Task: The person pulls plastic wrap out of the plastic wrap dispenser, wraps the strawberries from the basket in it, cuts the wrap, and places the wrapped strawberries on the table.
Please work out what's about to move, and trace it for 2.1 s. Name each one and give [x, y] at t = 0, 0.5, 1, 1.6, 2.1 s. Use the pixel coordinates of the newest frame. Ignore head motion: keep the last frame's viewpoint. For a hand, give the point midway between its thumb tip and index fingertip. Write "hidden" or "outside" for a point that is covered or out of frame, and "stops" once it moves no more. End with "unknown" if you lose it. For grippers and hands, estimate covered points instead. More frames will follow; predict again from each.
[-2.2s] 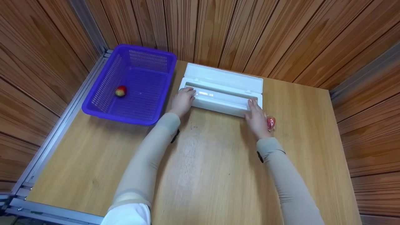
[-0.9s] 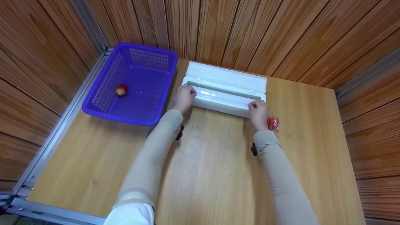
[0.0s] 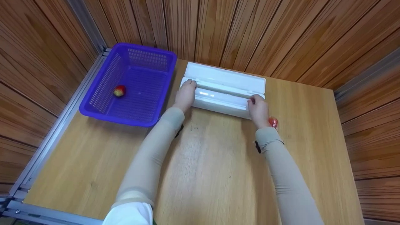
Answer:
clear plastic wrap sheet: [223, 95] [224, 95] [224, 93] [227, 91] [228, 88]
right hand: [252, 100] [256, 101] [258, 97] [264, 91] [269, 86]

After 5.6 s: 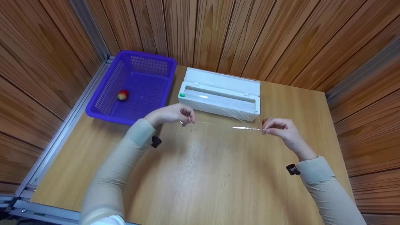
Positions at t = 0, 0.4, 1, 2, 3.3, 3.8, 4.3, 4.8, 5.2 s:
clear plastic wrap sheet: hidden [220, 122] [217, 130] [216, 133] [215, 134] stops

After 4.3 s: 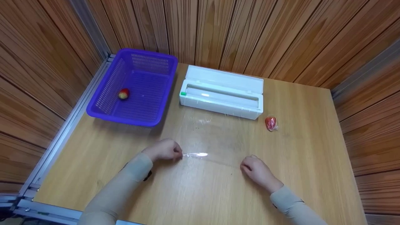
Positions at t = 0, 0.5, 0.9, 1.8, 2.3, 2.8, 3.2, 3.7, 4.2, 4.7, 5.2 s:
left hand: [185, 157] [184, 160] [206, 145] [206, 147] [206, 147] [205, 146] [193, 145] [164, 139] [129, 91] [132, 83] [136, 90]
right hand: [244, 167] [248, 173] [250, 176] [251, 175] [225, 140] [213, 148] stops

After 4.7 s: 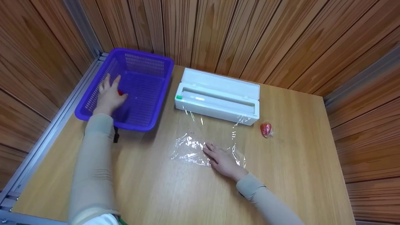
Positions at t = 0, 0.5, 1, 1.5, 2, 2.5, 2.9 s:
left hand: [125, 85] [129, 92] [130, 97] [128, 100] [123, 103] [122, 102] [127, 102]

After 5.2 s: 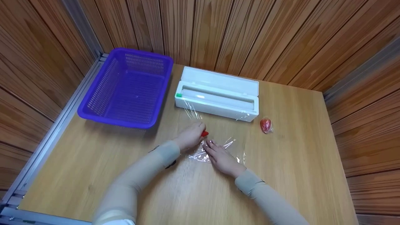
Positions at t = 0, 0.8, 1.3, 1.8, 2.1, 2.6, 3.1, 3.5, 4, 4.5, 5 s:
red strawberry with yellowish top: hidden [204, 136] [203, 136] [215, 142] [214, 146] [214, 145] [213, 145] [213, 144] [212, 142] stops

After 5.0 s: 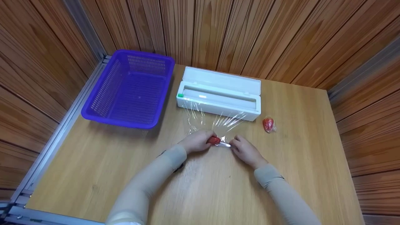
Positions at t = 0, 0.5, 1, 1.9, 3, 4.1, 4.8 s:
red strawberry with yellowish top: [214, 141] [214, 138] [214, 136] [214, 135] [211, 133] stops
left hand: [217, 141] [216, 137] [215, 134] [215, 133] [208, 132] [191, 122] [193, 126]
right hand: [232, 147] [234, 142] [237, 139] [225, 134] [215, 134] stops

